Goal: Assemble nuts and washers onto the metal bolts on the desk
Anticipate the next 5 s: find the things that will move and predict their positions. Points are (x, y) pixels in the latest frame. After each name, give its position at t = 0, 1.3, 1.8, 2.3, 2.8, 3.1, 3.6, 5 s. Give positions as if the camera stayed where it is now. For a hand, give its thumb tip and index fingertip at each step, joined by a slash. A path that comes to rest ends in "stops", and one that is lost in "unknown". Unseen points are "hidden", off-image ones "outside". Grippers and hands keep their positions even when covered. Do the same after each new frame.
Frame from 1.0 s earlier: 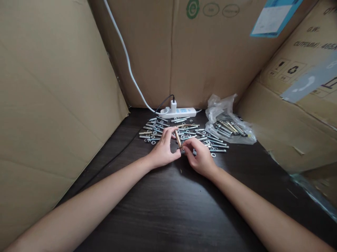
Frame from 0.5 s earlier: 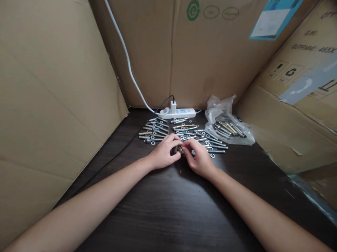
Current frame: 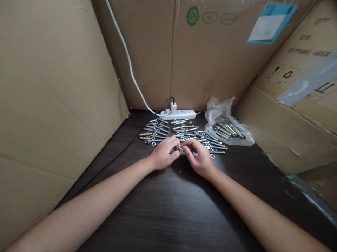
small metal nut: (181, 149) (181, 145) (182, 147) (178, 145) (177, 144) (178, 143) (179, 145) (182, 144)
left hand: (180, 150)/(177, 152) (177, 145)/(175, 149) (180, 150)/(177, 153) (179, 145)/(176, 150) (176, 142)/(173, 148) (177, 143)/(173, 148) (177, 147)/(175, 150) (182, 149)/(185, 143)
right hand: (186, 148)/(184, 148) (185, 149)/(186, 151) (185, 147)/(186, 154) (184, 150)/(182, 149) (182, 154)/(182, 151) (185, 150)/(184, 147) stops

